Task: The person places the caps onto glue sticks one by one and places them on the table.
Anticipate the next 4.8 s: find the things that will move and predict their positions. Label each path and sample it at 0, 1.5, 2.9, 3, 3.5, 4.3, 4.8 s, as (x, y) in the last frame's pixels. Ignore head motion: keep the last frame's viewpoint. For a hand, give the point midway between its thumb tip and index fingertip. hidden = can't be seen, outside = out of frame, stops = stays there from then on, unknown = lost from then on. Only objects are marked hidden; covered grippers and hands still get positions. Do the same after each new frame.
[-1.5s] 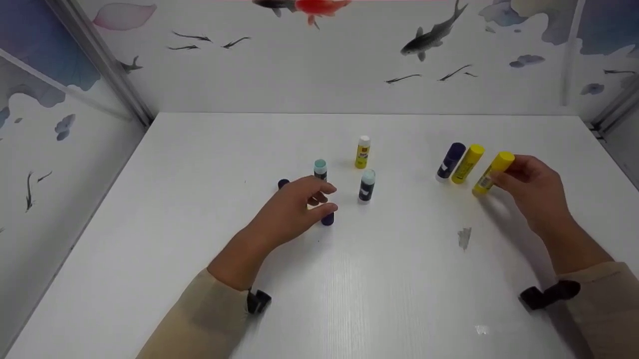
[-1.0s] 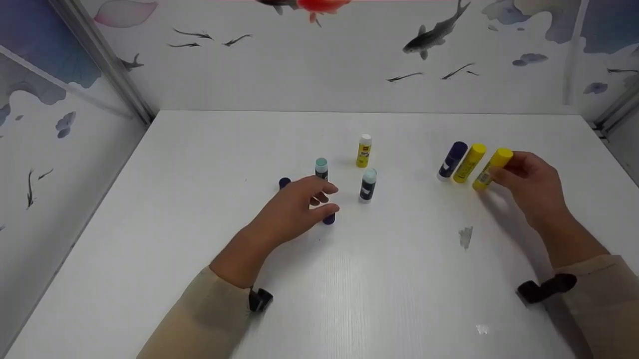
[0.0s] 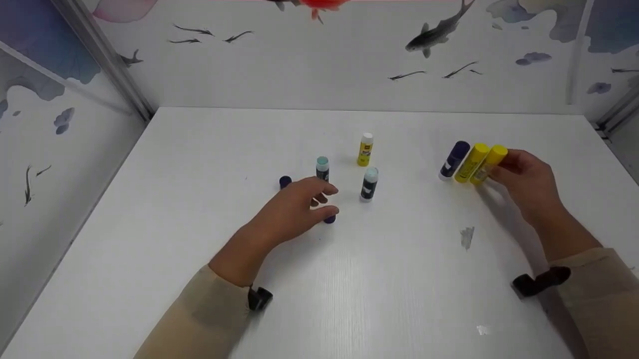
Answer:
right hand: (491, 159) (507, 161) (441, 162) (436, 162) (409, 168) (388, 173) (381, 175)

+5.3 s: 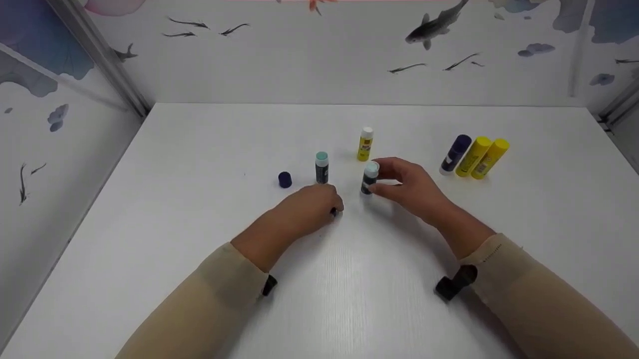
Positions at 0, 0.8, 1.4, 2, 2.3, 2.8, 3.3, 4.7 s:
dark blue glue stick: (369, 178) (370, 179) (372, 181) (380, 181) (388, 179) (397, 183) (400, 190) (400, 203)
dark blue cap: (333, 211) (334, 211) (334, 211) (335, 207) (336, 206) (341, 203) (344, 202) (356, 198)
left hand: (343, 217) (343, 216) (343, 217) (345, 213) (346, 212) (350, 208) (355, 207) (368, 204)
right hand: (373, 178) (370, 182) (372, 183) (381, 182) (388, 180) (396, 187) (399, 191) (398, 204)

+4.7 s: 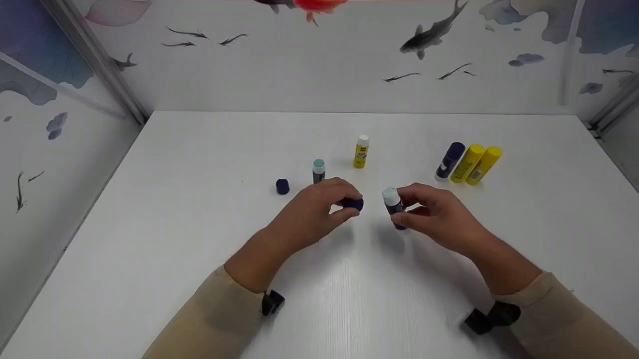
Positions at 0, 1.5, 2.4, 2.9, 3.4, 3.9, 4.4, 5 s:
dark blue glue stick: (395, 209) (387, 221) (399, 223) (404, 223) (405, 225) (407, 226) (409, 228) (412, 230)
dark blue cap: (352, 204) (365, 209) (368, 215) (371, 216) (374, 220) (377, 223) (381, 225) (384, 226)
left hand: (364, 210) (375, 213) (375, 219) (378, 220) (379, 223) (382, 227) (386, 229) (390, 230)
right hand: (393, 211) (383, 227) (389, 227) (393, 226) (394, 231) stops

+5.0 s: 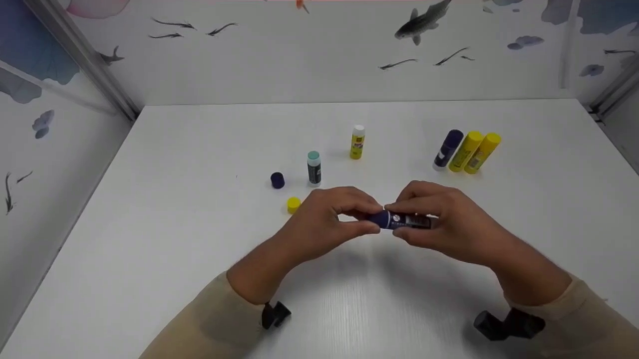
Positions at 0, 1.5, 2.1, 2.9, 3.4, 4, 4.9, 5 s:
dark blue glue stick: (409, 221) (412, 228) (423, 225) (440, 216) (449, 210) (467, 200) (499, 172) (501, 171)
dark blue cap: (380, 218) (384, 224) (395, 219) (424, 206) (446, 195) (472, 181) (513, 156) (515, 156)
left hand: (386, 222) (389, 227) (383, 221) (368, 208) (352, 199) (334, 192) (325, 193) (325, 193)
right hand: (395, 226) (400, 233) (412, 232) (432, 220) (445, 211) (468, 196) (501, 169) (504, 169)

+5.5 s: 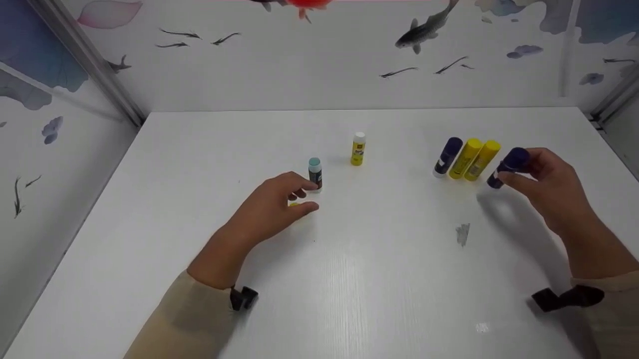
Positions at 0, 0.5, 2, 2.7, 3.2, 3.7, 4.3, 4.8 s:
dark blue glue stick: (504, 172) (504, 169) (495, 166) stops
dark blue cap: (517, 158) (517, 156) (510, 152) stops
left hand: (323, 200) (318, 199) (308, 211) (307, 214) (306, 213) (306, 213) (306, 213) (312, 211)
right hand: (504, 170) (501, 166) (497, 162) (495, 160) (496, 160) (500, 159) (507, 159) (515, 157)

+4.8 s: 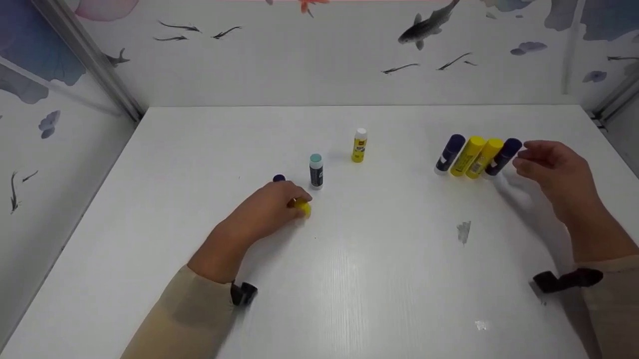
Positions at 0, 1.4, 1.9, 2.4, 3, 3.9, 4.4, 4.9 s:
yellow cap: (303, 209) (310, 203) (312, 202) (318, 202) (321, 203) (326, 203) (331, 206) (334, 209)
left hand: (313, 208) (318, 207) (320, 205) (325, 207) (327, 208) (333, 210) (337, 214) (341, 217)
right hand: (517, 155) (492, 148) (464, 149) (439, 148) (416, 146) (391, 149) (383, 148) (377, 146)

